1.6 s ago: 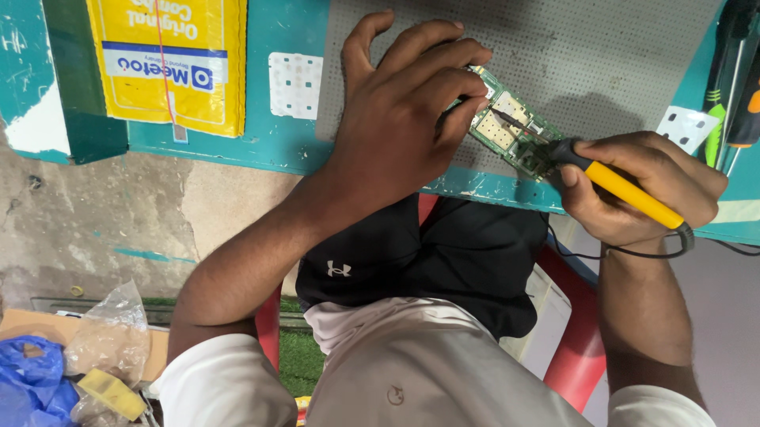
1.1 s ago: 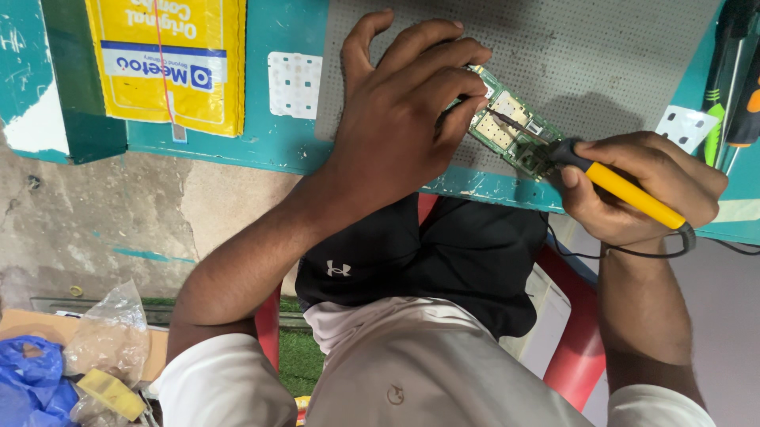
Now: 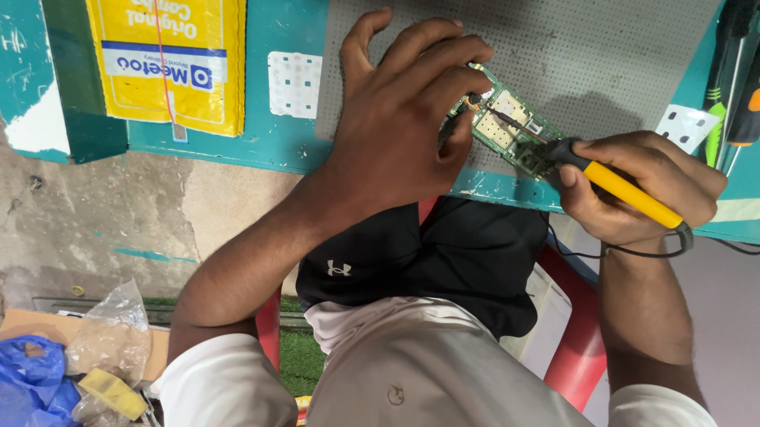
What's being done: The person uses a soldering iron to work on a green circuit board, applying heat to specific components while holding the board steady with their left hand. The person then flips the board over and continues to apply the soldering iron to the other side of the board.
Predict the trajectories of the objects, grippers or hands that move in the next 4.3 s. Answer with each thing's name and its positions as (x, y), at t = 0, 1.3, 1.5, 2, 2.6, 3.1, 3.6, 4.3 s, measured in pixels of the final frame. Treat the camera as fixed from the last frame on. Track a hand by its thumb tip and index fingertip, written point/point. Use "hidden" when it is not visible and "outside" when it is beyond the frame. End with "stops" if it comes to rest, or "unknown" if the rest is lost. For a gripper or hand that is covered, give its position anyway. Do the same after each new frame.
left hand: (459, 117)/(477, 93) (457, 111)/(455, 103) (456, 110)/(456, 111) (466, 112)/(469, 109) (474, 115)/(481, 107) (465, 115)/(492, 102) (472, 118)/(493, 106) (467, 115)/(487, 103)

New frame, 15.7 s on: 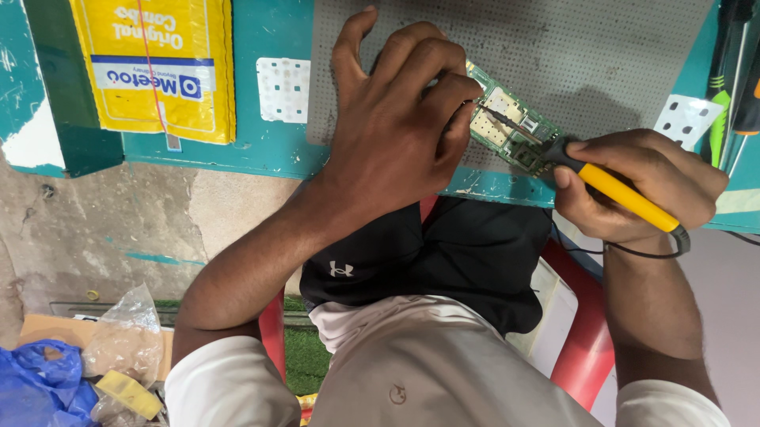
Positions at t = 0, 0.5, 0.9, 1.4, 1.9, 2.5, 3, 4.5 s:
yellow and black soldering iron: (587, 172) (626, 166) (624, 162) (631, 125) (628, 134) (611, 122) (621, 112) (605, 101)
green circuit board with attached display: (498, 119) (502, 120) (506, 125) (522, 93) (533, 62) (529, 64) (528, 64) (505, 74)
left hand: (460, 107)/(463, 102) (460, 108)/(466, 97) (466, 110)/(465, 100) (479, 82)/(477, 72) (488, 50)/(489, 37) (485, 54)/(490, 38) (487, 54)/(497, 31) (477, 102)/(488, 53)
right hand: (555, 160)/(585, 143) (591, 159)/(629, 140) (597, 145)/(627, 135) (611, 116)/(648, 95) (595, 131)/(631, 111) (567, 142)/(595, 114) (563, 138)/(595, 103) (542, 130)/(577, 101)

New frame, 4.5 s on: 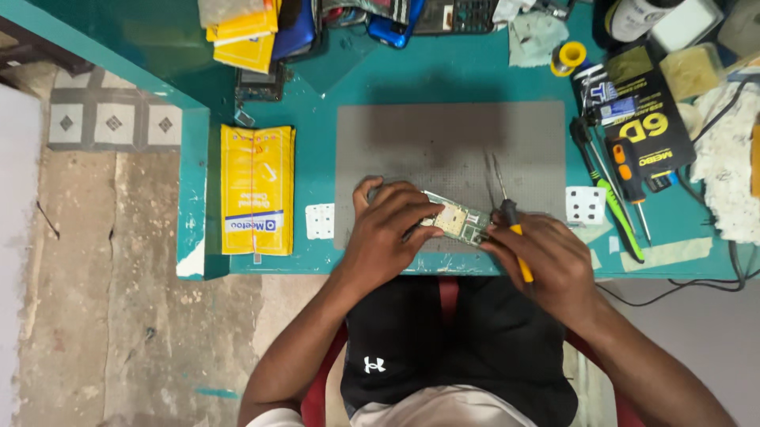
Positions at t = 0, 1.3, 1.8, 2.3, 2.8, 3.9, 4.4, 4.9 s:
yellow and black soldering iron: (514, 225) (516, 226) (518, 226) (547, 240) (543, 240) stops
green circuit board with attached display: (452, 219) (455, 221) (454, 220) (455, 215) (456, 213) (461, 203) (462, 203) (460, 210)
left hand: (443, 237)/(440, 210) (435, 245)/(432, 226) (434, 243)/(432, 221) (427, 219)/(422, 210) (430, 223)/(426, 196) (437, 234)/(425, 183) (451, 243)/(431, 199) (436, 235)/(432, 197)
right hand: (487, 248)/(495, 228) (488, 246)/(493, 226) (488, 245)/(495, 225) (518, 238)/(524, 237) stops

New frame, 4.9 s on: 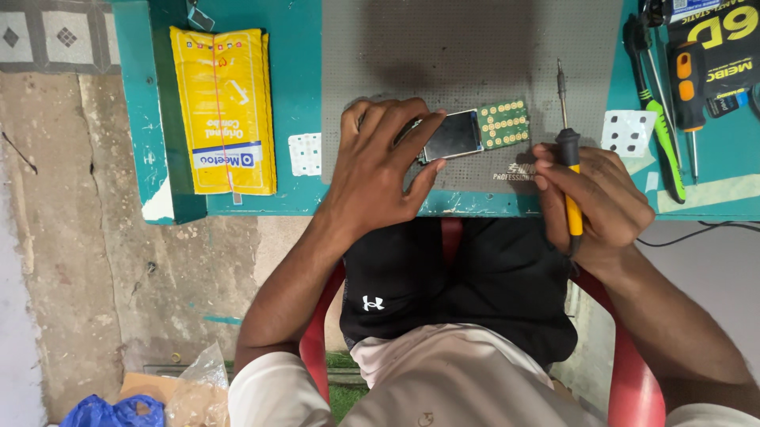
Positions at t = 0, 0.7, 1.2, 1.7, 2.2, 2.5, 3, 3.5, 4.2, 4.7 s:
yellow and black soldering iron: (571, 167) (599, 161) (591, 162) (587, 161) (589, 159) (588, 162) (566, 188) (560, 188) (559, 201) (553, 220)
green circuit board with attached display: (473, 132) (473, 128) (469, 135) (470, 141) (470, 136) (471, 141) (464, 142) (465, 145) (463, 138) (468, 134)
left hand: (442, 164)/(437, 116) (504, 152)/(488, 68) (483, 159)/(475, 97) (486, 160)/(478, 103) (488, 158)/(490, 103) (489, 165)/(487, 102) (465, 189)/(460, 134) (473, 188)/(459, 134) (472, 182)/(455, 138) (462, 170)/(437, 125)
right hand: (544, 168)/(546, 164) (574, 165)/(570, 161) (567, 168)/(564, 165) (564, 164)/(560, 165) (566, 162)/(563, 165) (562, 164)/(560, 168) (553, 201)/(558, 179) (549, 197)/(553, 176) (545, 203)/(564, 187) (541, 214)/(559, 210)

